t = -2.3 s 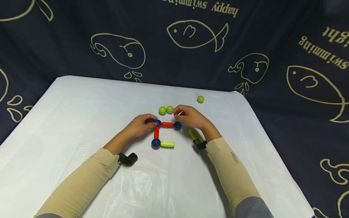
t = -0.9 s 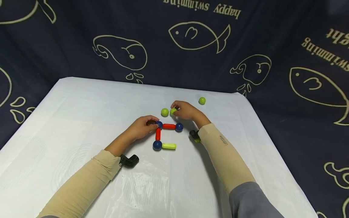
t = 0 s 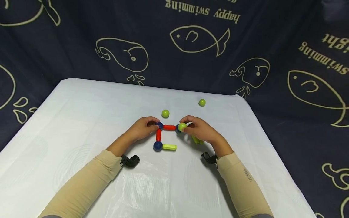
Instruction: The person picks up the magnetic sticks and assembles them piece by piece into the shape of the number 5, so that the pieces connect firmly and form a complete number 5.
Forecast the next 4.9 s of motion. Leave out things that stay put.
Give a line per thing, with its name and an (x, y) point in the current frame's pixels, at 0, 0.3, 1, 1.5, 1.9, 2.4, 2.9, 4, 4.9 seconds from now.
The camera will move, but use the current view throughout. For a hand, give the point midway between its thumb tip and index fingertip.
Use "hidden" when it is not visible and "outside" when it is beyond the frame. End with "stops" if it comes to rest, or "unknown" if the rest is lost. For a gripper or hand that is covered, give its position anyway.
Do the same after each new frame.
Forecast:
green magnetic ball: (182, 127) (183, 138) (181, 147) (181, 147) (181, 148) (181, 148) (181, 148) (180, 141) (179, 138)
lime green magnetic stick: (195, 139) (195, 139) (195, 139) (195, 139) (195, 139) (195, 139) (193, 136) (190, 140) (189, 143)
red, blue and green magnetic assembly: (170, 147) (170, 147) (170, 147) (170, 147) (170, 147) (170, 147) (170, 147) (169, 140) (169, 137)
left hand: (159, 125) (159, 125) (159, 125) (159, 125) (159, 124) (158, 135) (160, 144) (160, 136) (159, 133)
right hand: (181, 127) (182, 139) (181, 148) (180, 148) (184, 143) (193, 135) (191, 137) (188, 138) (187, 142)

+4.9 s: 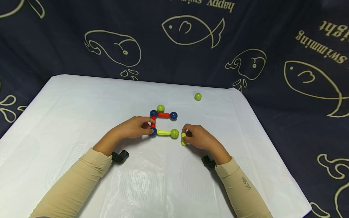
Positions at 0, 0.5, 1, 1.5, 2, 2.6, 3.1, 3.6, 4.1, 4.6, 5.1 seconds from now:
lime green magnetic stick: (184, 139) (183, 141) (184, 142) (182, 141) (178, 139) (175, 140) stops
right hand: (182, 137) (182, 140) (182, 140) (181, 139) (178, 136) (176, 137) (176, 137) (175, 130) (172, 131) stops

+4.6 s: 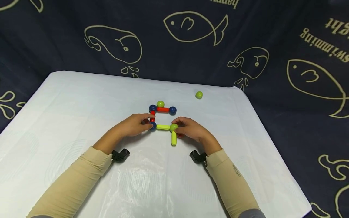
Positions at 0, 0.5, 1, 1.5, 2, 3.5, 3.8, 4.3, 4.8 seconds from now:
green magnetic ball: (160, 104) (160, 104) (160, 104) (160, 104) (162, 104) (163, 134) (167, 144) (170, 147) (171, 148)
left hand: (154, 122) (154, 122) (153, 119) (156, 105) (162, 99) (164, 136) (167, 146) (171, 148) (171, 148)

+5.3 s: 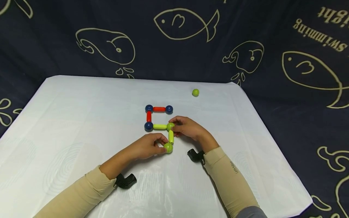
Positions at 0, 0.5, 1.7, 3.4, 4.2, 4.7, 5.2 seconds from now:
left hand: (167, 148) (166, 148) (146, 123) stops

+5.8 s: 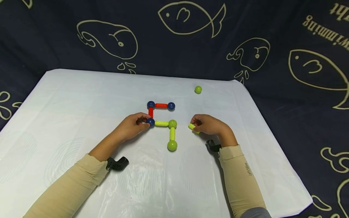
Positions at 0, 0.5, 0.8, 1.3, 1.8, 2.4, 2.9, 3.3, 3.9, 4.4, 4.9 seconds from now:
lime green magnetic stick: (194, 128) (190, 127) (183, 127) (170, 129) (163, 136) (162, 139) (162, 140) (160, 142) stops
right hand: (193, 129) (189, 126) (181, 126) (170, 128) (162, 135) (161, 139) (161, 140) (162, 138) (165, 137) (173, 146) (171, 148)

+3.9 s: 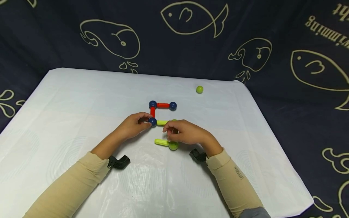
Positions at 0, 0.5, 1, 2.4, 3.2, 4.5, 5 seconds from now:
right hand: (166, 136) (174, 145) (173, 147) (174, 147) (173, 146) (200, 96) (202, 87)

